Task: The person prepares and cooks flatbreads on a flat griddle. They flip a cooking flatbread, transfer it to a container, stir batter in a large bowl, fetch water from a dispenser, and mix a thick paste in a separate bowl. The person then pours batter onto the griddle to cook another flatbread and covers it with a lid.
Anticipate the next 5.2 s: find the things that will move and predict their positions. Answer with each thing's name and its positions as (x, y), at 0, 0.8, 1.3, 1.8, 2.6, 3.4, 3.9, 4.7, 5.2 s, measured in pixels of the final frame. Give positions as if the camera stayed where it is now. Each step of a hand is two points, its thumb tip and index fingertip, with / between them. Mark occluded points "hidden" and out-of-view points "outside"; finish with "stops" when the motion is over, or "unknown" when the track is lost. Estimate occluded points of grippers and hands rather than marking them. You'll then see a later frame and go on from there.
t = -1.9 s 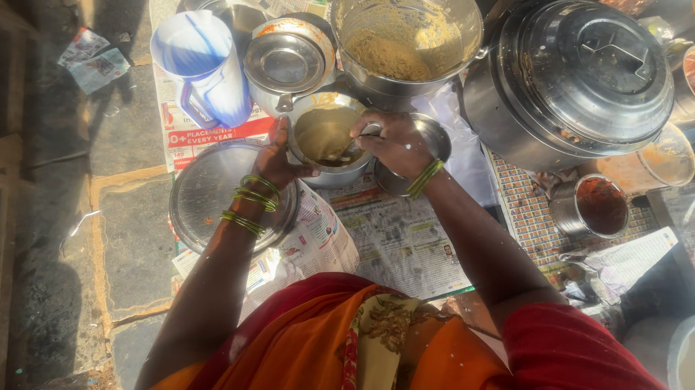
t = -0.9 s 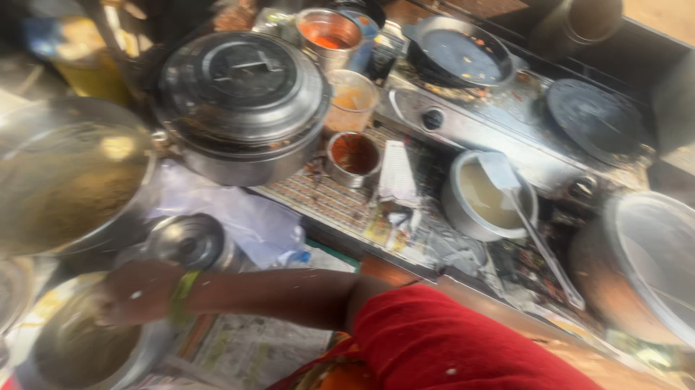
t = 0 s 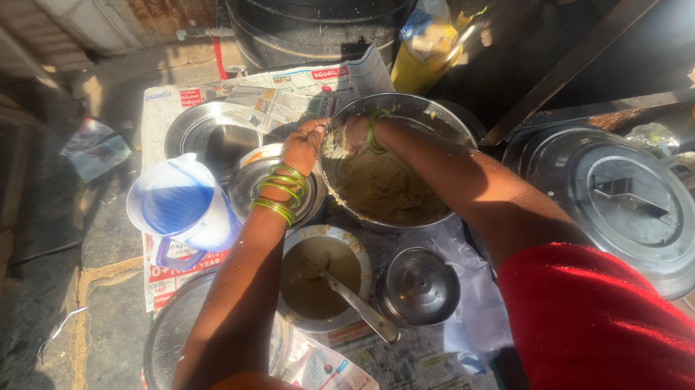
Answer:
blue and white plastic jug: (185, 211) (185, 211) (185, 211) (185, 211) (186, 190) (230, 297) (217, 285) (223, 279) (194, 248)
left hand: (326, 119)/(333, 115) (334, 137)/(334, 121) (332, 127)/(331, 113) (231, 176)/(204, 146) (164, 200)/(158, 196) (246, 271)/(224, 239) (226, 256)/(205, 225) (228, 257)/(217, 220) (132, 254)/(113, 234)
right hand: (341, 149)/(343, 154) (389, 159)/(385, 165) (416, 164)/(409, 171) (430, 98)/(436, 104) (342, 237)/(347, 237) (315, 254)/(317, 250) (299, 268)/(308, 254) (300, 259)/(298, 249) (309, 251)/(305, 250)

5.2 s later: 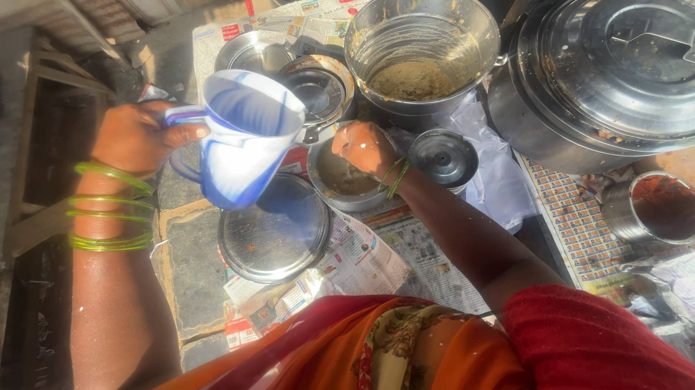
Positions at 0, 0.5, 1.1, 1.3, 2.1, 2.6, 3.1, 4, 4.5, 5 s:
blue and white plastic jug: (248, 135) (227, 119) (232, 127) stops
steel serving spoon: hidden (374, 174) (369, 171) (374, 151) (364, 163) (387, 156) (379, 154) (379, 187) stops
round steel plate: (274, 227) (274, 227) (274, 227) (274, 227) (274, 227) (274, 227) (274, 225) (265, 229) (249, 256) (418, 62)
left hand: (203, 133)/(187, 121) (214, 127)/(194, 120) (361, 198)/(317, 162) (359, 195)/(319, 161) (354, 197)/(323, 167) (351, 200)/(321, 165) (282, 198)/(244, 182) (233, 231)/(229, 236) (194, 282)/(184, 252) (223, 346)/(232, 311)
right hand: (343, 151)/(340, 151) (388, 182)/(392, 177) (388, 159)/(387, 154) (395, 148)/(398, 146) (390, 155)/(385, 146) (400, 149)/(400, 141) (401, 152)/(400, 146) (345, 254)/(335, 231) (349, 244)/(355, 191) (417, 98)/(418, 93)

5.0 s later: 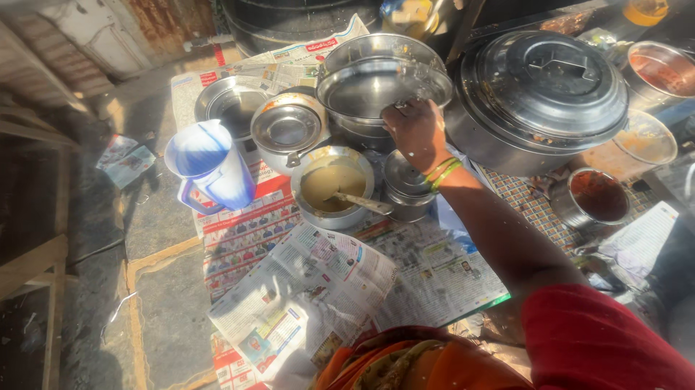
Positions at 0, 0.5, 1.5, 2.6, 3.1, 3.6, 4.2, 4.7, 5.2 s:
round steel plate: (384, 87) (461, 103) hidden hidden hidden hidden hidden hidden hidden
left hand: (225, 359)/(233, 321) (360, 363)/(375, 337) (658, 329)/(656, 324) outside outside outside outside outside outside
right hand: (384, 124)/(386, 120) (665, 240)/(666, 220) (659, 336)/(653, 336) outside outside outside outside outside outside

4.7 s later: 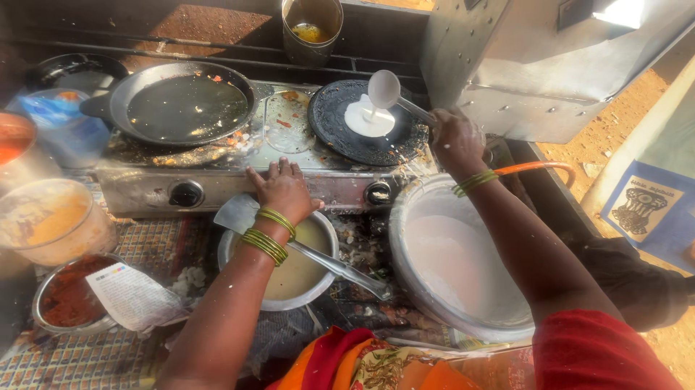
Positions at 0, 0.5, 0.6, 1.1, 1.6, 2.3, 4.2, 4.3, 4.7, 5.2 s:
long steel ladle: (410, 106) (386, 135) (411, 138) (418, 146) (383, 140) (416, 114) hidden hidden (528, 276) (528, 276)
flat steel spatula: (299, 248) (299, 248) (299, 248) (299, 248) (299, 248) (299, 248) hidden hidden (395, 16) (450, 47)
left hand: (321, 206)/(293, 162) (326, 208)/(302, 183) (325, 208)/(302, 182) (311, 194)/(306, 187) (312, 194)/(308, 189) (300, 188)/(294, 175) (330, 209)/(297, 181) (335, 202)/(299, 180) (331, 182)/(291, 175) (281, 187)/(263, 172)
right hand: (436, 127)/(433, 120) (419, 164)/(417, 153) (432, 163)/(430, 153) (448, 175)/(444, 165) (422, 163)/(417, 154) (455, 124)/(444, 118) (330, 11)/(338, 12) (324, 19)/(331, 24) (448, 18)/(450, 23) (535, 67)/(532, 67)

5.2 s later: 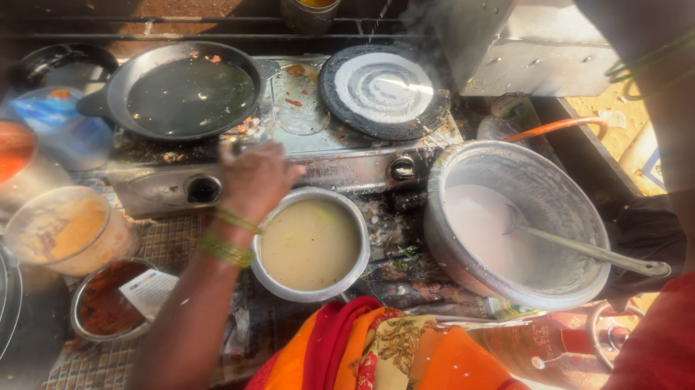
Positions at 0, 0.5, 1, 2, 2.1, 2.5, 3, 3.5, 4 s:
flat steel spatula: outside (551, 27) outside (484, 82) (494, 68) (583, 100) (555, 141) (336, 198) (313, 246)
domed steel lid with handle: outside outside outside (265, 35) (305, 28) (383, 54) (382, 82) stops
left hand: (297, 168)/(276, 153) (321, 332)/(310, 303) (202, 198)/(178, 181) (219, 44)/outside (258, 32)/outside (364, 41)/(369, 21) (381, 62)/(384, 37) (164, 100)/(172, 90) (371, 221)/(354, 202)
right hand: (581, 8)/(576, 9) (560, 70)/(563, 46) outside (528, 99)/(520, 86) (532, 105)/(523, 93) (624, 167)/(618, 146) (583, 225)/(590, 204) (406, 242)/(390, 221) (525, 198)/(523, 183)

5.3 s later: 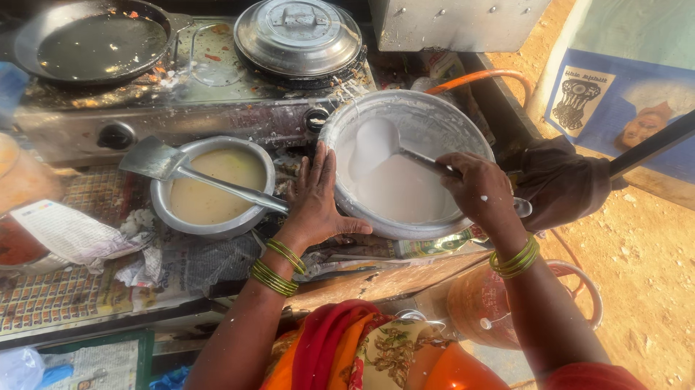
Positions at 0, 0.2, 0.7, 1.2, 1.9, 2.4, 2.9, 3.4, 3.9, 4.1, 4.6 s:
long steel ladle: (424, 160) (440, 144) (425, 174) (414, 172) (448, 171) (402, 194) (466, 166) (399, 179) (453, 182) (424, 195) (443, 153)
left hand: (367, 236)/(329, 153) (371, 236)/(331, 148) (365, 237)/(329, 146) (363, 238)/(322, 148) (371, 241)/(327, 152) (380, 237)/(335, 149) (375, 222)/(336, 139) (367, 223)/(331, 138) (354, 234)/(323, 147) (353, 237)/(322, 147) (382, 229)/(335, 156)
right hand: (445, 181)/(442, 163) (455, 166)/(455, 148) (438, 170)/(436, 175) (437, 189)/(433, 166) (460, 172)/(464, 178) (425, 205)/(422, 185) (480, 162)/(482, 165) (423, 174)/(414, 180) (467, 178)/(463, 180) (429, 184)/(435, 190) (457, 149)/(450, 142)

